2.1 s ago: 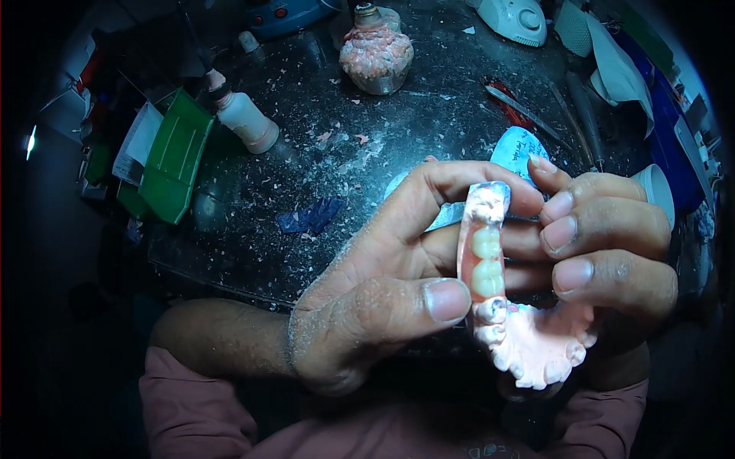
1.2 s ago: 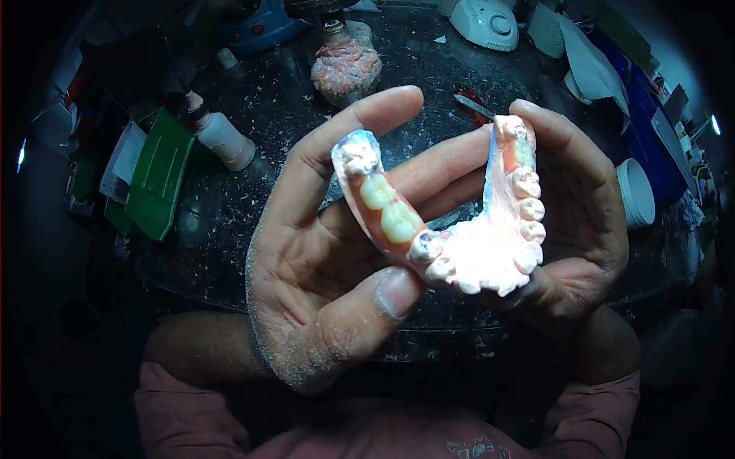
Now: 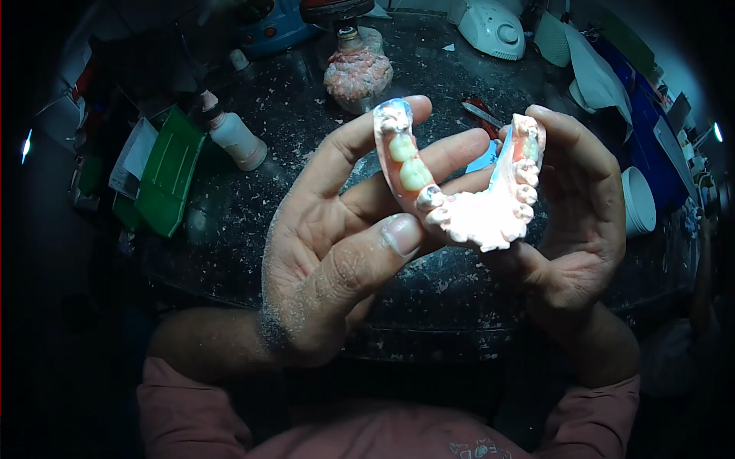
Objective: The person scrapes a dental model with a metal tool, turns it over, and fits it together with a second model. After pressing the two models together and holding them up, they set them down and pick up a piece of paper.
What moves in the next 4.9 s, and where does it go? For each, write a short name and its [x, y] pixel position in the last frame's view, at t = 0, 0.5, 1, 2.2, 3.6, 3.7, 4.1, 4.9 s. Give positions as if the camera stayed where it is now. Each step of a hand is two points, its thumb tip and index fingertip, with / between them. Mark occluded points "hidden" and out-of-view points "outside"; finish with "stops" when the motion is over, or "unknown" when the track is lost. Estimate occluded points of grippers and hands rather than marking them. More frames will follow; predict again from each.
horseshoe-shaped lower dental model: [471, 204] [489, 211] [490, 214] [531, 88] [523, 99] [522, 96] [541, 90] [502, 126]
upper dental model with blue base: [485, 158] [485, 158] [485, 158] [485, 158] [454, 117] [453, 118] [449, 116] [500, 102]
left hand: [419, 229]/[398, 101] [418, 208]/[434, 131] [428, 224]/[449, 134] [510, 144]/[476, 101] [411, 83]/[463, 84] [392, 76]/[467, 82] [382, 77]/[462, 73] [446, 88]/[469, 61]
right hand: [487, 281]/[544, 114] [506, 297]/[560, 119] [508, 292]/[562, 115] [565, 83]/[537, 79] [576, 78]/[514, 80] [577, 79]/[513, 81] [541, 147]/[536, 56] [478, 206]/[526, 77]

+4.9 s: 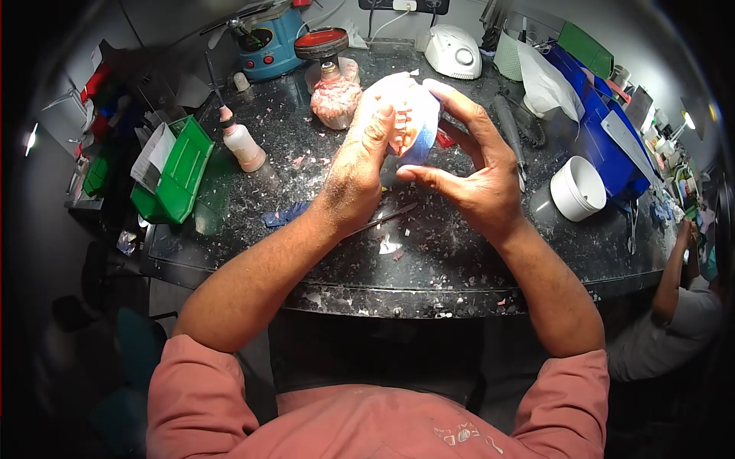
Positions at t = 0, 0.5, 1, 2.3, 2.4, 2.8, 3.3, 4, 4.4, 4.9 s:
horseshoe-shaped lower dental model: [419, 124] [444, 116] [451, 119] [436, 140] [435, 140] [436, 131] [434, 133] stops
upper dental model with blue base: [390, 106] [415, 105] [424, 109] [441, 106] stops
left hand: [381, 104]/[406, 85] [401, 137]/[397, 96] [412, 124]/[401, 66] [414, 171]/[431, 91] [414, 172]/[429, 90] [419, 172]/[416, 85] [424, 173]/[421, 92] [416, 169]/[430, 88] [417, 170]/[430, 88] [417, 174]/[419, 89]
right hand: [408, 177]/[436, 90] [419, 171]/[452, 83] unknown

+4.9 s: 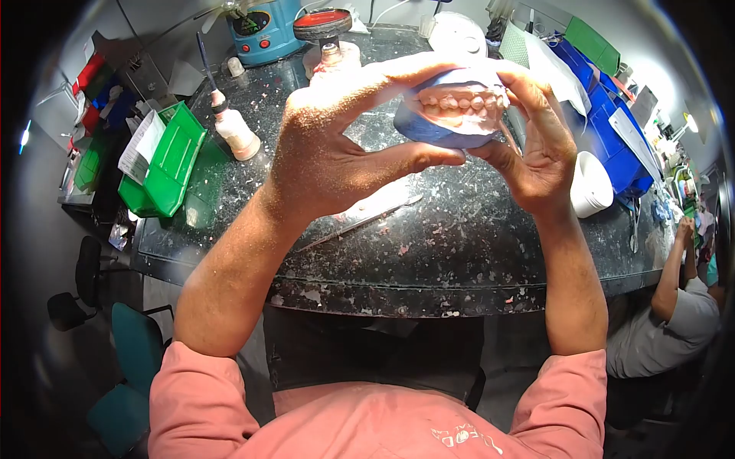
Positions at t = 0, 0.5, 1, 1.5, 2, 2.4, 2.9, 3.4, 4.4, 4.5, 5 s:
horseshoe-shaped lower dental model: [454, 125] [455, 122] [466, 128] [468, 130] [464, 131] [463, 132] [480, 146] [493, 166] [490, 180] stops
upper dental model with blue base: [459, 88] [458, 85] [468, 92] [469, 92] [465, 95] [466, 96] [481, 106] [499, 121] [493, 132] stops
left hand: [429, 164]/[436, 71] [430, 146]/[443, 58] [431, 142]/[435, 70] [427, 140]/[435, 73] [427, 147]/[440, 75] [432, 155]/[442, 79] [455, 186]/[450, 89] [459, 199]/[459, 83] [453, 195]/[454, 88] [453, 194]/[452, 87] [454, 187]/[454, 86]
right hand: [467, 151]/[492, 73] [468, 145]/[507, 67] [464, 158]/[560, 75] [457, 162]/[531, 73] [460, 160]/[520, 77] [457, 159]/[496, 78] [452, 179]/[494, 86] [457, 196]/[512, 87] [453, 194]/[510, 97] stops

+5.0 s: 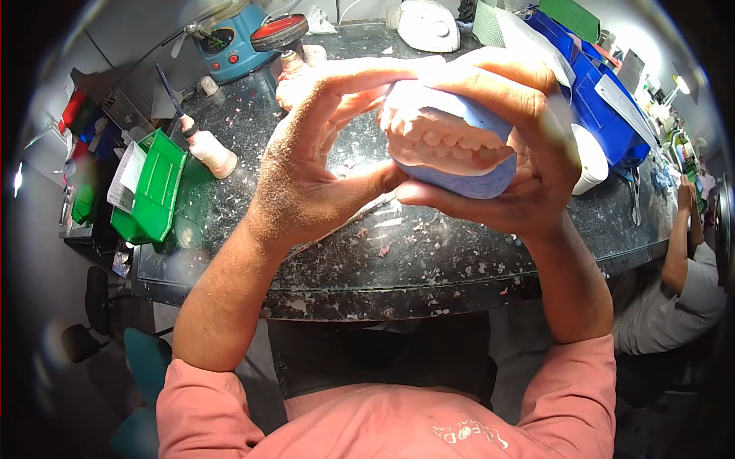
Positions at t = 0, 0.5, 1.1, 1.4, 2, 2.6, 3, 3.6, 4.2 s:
horseshoe-shaped lower dental model: [452, 169] [454, 167] [426, 120] [420, 115] [643, 173] [654, 192] stops
upper dental model with blue base: [447, 116] [449, 115] [425, 87] [420, 85] [655, 161] [661, 186] [658, 187] [661, 193] [661, 193]
left hand: [416, 181]/[396, 72] [412, 179]/[397, 73] [384, 131]/[393, 60] [383, 131]/[394, 61] outside unknown
right hand: [412, 191]/[451, 75] [410, 192]/[453, 76] [419, 145]/[433, 69] [422, 139]/[439, 65] [640, 192]/[666, 171] [651, 194]/[664, 188] [652, 205]/[678, 199] [451, 337]/[477, 307] [424, 304]/[433, 281]

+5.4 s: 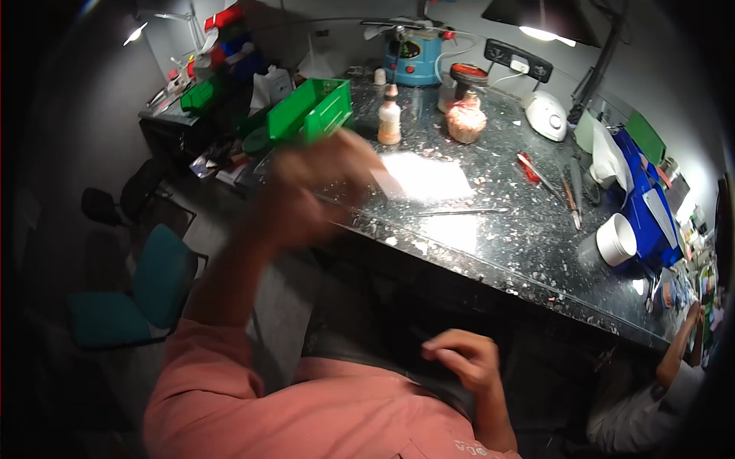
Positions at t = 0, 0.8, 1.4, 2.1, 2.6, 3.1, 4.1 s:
white paper slip: [416, 178] [431, 263] [407, 315] [432, 320] [430, 324] [425, 309] [302, 58]
left hand: [355, 180]/[362, 167] [380, 249]/[416, 248] [413, 312]/[429, 312] [438, 331]/[438, 318] [436, 327]/[429, 323] [434, 318]/[423, 313] [297, 80]/[297, 85]
right hand: [434, 360]/[433, 334] [485, 263]/[470, 237] [438, 299]/[433, 294] [428, 310]/[426, 304] [438, 307]/[434, 307] [432, 310]/[432, 303] [431, 305]/[427, 306]

